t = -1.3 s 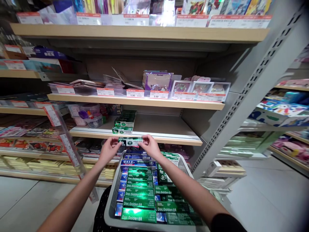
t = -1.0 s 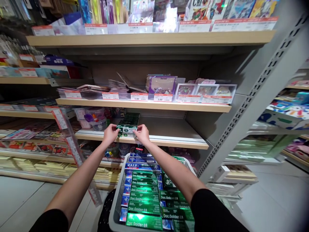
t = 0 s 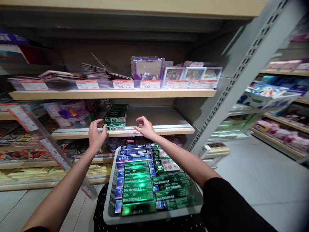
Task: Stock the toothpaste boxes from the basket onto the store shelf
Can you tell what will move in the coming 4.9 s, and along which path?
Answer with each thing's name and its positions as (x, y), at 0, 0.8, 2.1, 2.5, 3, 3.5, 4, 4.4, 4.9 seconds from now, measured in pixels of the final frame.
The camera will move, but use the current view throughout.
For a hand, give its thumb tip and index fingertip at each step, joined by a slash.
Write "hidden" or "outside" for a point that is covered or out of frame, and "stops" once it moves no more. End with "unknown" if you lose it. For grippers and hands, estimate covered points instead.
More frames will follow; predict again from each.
green and white toothpaste box: (169, 179) (169, 183) (130, 135) (114, 125) (115, 122) (115, 119) stops
green and white toothpaste box: (172, 192) (172, 192) (172, 192) (172, 192) (172, 192) (172, 192) (172, 192) (172, 192) (171, 180)
left hand: (107, 126)/(104, 121) (163, 187)/(168, 174) (120, 134)/(116, 133) (104, 122)/(102, 121) (106, 121)/(103, 119) (107, 119)/(102, 116) (116, 128)/(113, 121) (149, 163)/(151, 158) (162, 187)/(162, 175)
right hand: (134, 127)/(137, 122) (183, 186)/(175, 171) (139, 135)/(142, 131) (122, 123)/(125, 120) (123, 121)/(125, 118) (123, 120)/(125, 116) (138, 125)/(140, 121) (166, 152)/(164, 149) (178, 188)/(173, 173)

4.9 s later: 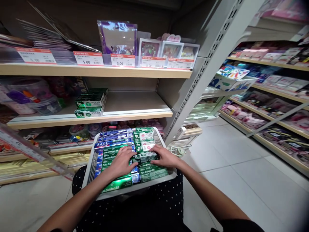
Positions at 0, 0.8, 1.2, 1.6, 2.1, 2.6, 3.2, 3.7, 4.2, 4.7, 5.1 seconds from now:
green and white toothpaste box: (144, 157) (143, 150) (130, 136) (88, 105) (87, 106) (89, 103) stops
left hand: (138, 164)/(139, 154) (131, 150)/(131, 144) (120, 136)/(118, 134) (78, 105)/(76, 103) (76, 106)/(74, 104) (78, 104)/(76, 102) (95, 116)/(95, 109) (139, 153)/(141, 149) (149, 180)/(149, 172) (133, 158)/(139, 152) (102, 152)/(101, 151)
right hand: (152, 163)/(149, 152) (154, 155)/(152, 145) (142, 137)/(142, 130) (102, 107)/(106, 104) (99, 105)/(101, 103) (100, 104)/(101, 101) (125, 118)/(125, 113) (152, 149)/(150, 145) (161, 179)/(159, 170) (163, 159)/(158, 155) (131, 153)/(129, 147)

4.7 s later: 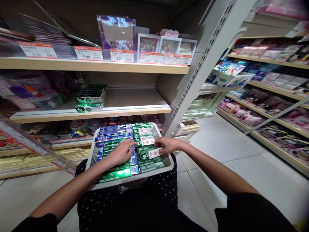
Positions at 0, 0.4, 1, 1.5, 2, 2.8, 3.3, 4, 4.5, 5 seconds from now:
green and white toothpaste box: (114, 144) (115, 144) (114, 144) (106, 132) (88, 104) (90, 103) (90, 99) stops
left hand: (132, 150)/(138, 145) (102, 145)/(102, 144) (103, 146)/(100, 142) (94, 133)/(91, 131) (78, 103)/(74, 101) (80, 101)/(76, 98) (81, 99)/(77, 95) (101, 146)/(104, 140) (107, 148)/(109, 142) (108, 149)/(109, 145)
right hand: (160, 152)/(156, 148) (131, 146)/(128, 141) (126, 143)/(127, 141) (117, 130)/(118, 126) (98, 102)/(100, 98) (99, 100)/(100, 95) (99, 99)/(101, 94) (116, 174)/(107, 159) (117, 177)/(110, 166) (122, 157)/(121, 151)

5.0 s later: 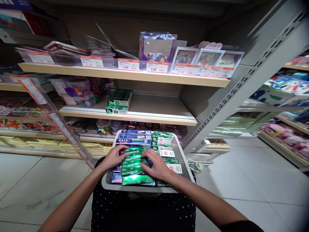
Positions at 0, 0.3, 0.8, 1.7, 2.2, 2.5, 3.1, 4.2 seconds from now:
green and white toothpaste box: (135, 152) (135, 150) (134, 148) (124, 125) (116, 107) (117, 106) (118, 103) (117, 102)
left hand: (128, 153)/(129, 148) (126, 147)/(126, 145) (124, 145)/(121, 147) (114, 123)/(111, 121) (108, 104)/(105, 102) (109, 103)/(106, 102) (110, 101)/(108, 100) (120, 150)/(123, 148)
right hand: (142, 165)/(141, 158) (146, 149)/(147, 145) (145, 147)/(146, 147) (134, 127)/(137, 125) (125, 106)/(127, 105) (126, 105)/(127, 104) (127, 104)/(127, 102) (143, 149)/(140, 146)

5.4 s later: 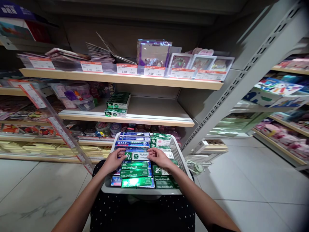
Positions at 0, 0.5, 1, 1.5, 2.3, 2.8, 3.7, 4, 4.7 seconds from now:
green and white toothpaste box: (137, 155) (133, 152) (116, 107) (116, 110) (117, 105) stops
green and white toothpaste box: (135, 170) (135, 170) (135, 170) (135, 170) (135, 170) (135, 170) (136, 158) (134, 152) (136, 150)
left hand: (127, 155)/(127, 150) (123, 150)/(121, 148) (107, 108)/(105, 105) (107, 106)/(106, 104) (109, 105)/(106, 100) (119, 142)/(119, 133) (128, 157)/(128, 153) (123, 151)/(123, 151) (125, 153)/(124, 146)
right hand: (146, 157)/(147, 152) (144, 151)/(144, 146) (125, 109)/(127, 105) (124, 108)/(126, 107) (125, 106)/(127, 104) (135, 142)/(136, 132) (145, 156)/(143, 151) (145, 150)/(149, 154) (145, 150)/(147, 147)

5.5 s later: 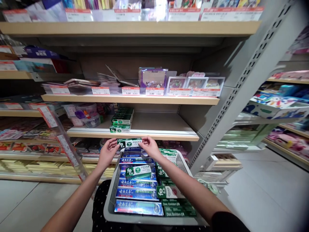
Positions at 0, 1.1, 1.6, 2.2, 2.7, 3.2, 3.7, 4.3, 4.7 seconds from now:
green and white toothpaste box: (129, 143) (121, 125) (121, 122) stops
left hand: (119, 145)/(117, 140) (112, 123)/(111, 121) (113, 122)/(112, 120) (120, 169)/(119, 163) (128, 176)/(126, 169) stops
right hand: (139, 143)/(142, 140) (129, 123)/(130, 122) (129, 123)/(131, 120) (149, 157)/(149, 153) (148, 169)/(151, 168) (148, 171)/(150, 169) stops

